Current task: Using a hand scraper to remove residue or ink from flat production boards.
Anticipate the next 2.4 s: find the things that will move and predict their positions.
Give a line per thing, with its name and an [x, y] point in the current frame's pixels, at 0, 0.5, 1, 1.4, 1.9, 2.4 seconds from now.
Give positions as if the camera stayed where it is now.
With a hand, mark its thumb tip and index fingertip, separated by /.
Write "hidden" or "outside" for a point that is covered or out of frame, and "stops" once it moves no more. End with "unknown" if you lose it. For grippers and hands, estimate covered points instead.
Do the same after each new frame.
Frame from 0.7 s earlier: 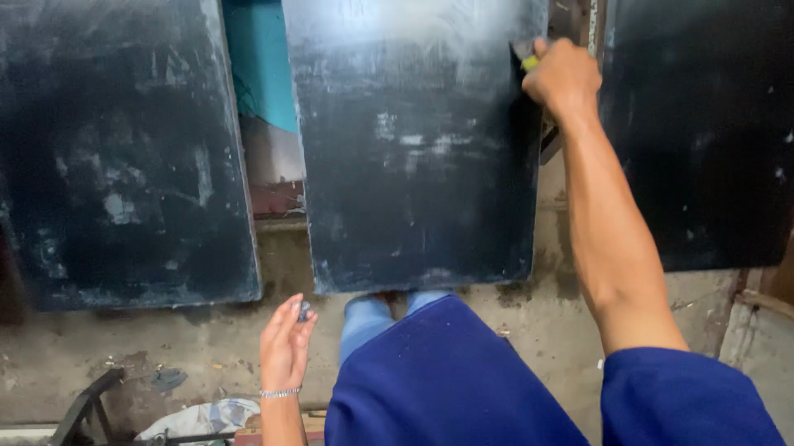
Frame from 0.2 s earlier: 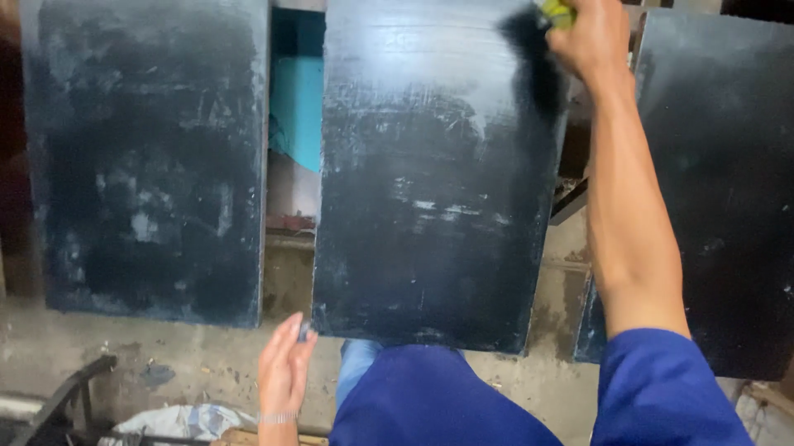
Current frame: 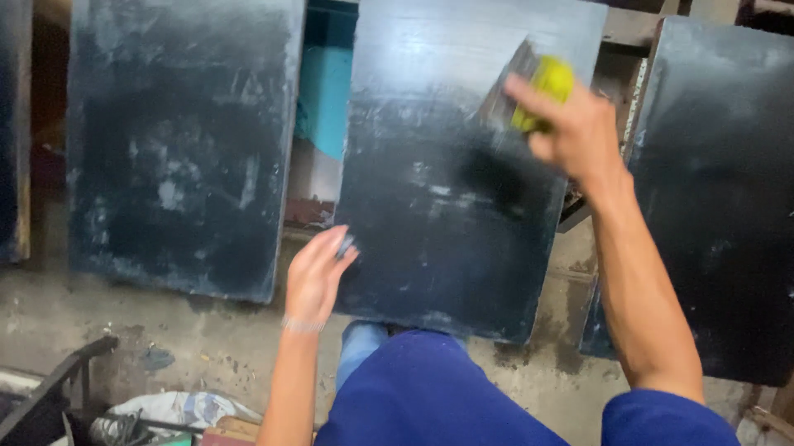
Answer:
yellow-handled metal scraper: [527, 90] [388, 348] [379, 368] [504, 356] [519, 192] [484, 258]
small blue-gray lump: [345, 245] [339, 320] [333, 385] [321, 372] [310, 347] [267, 342]
left hand: [338, 241]/[346, 230] [372, 328]/[377, 321] [345, 372]/[346, 373] [324, 360]/[327, 361] [308, 336]/[312, 336] [262, 334]/[265, 331]
right hand: [534, 119]/[513, 83] [410, 369]/[366, 357] [391, 399]/[366, 370] [486, 376]/[500, 343] [524, 204]/[534, 197] [509, 285]/[475, 256]

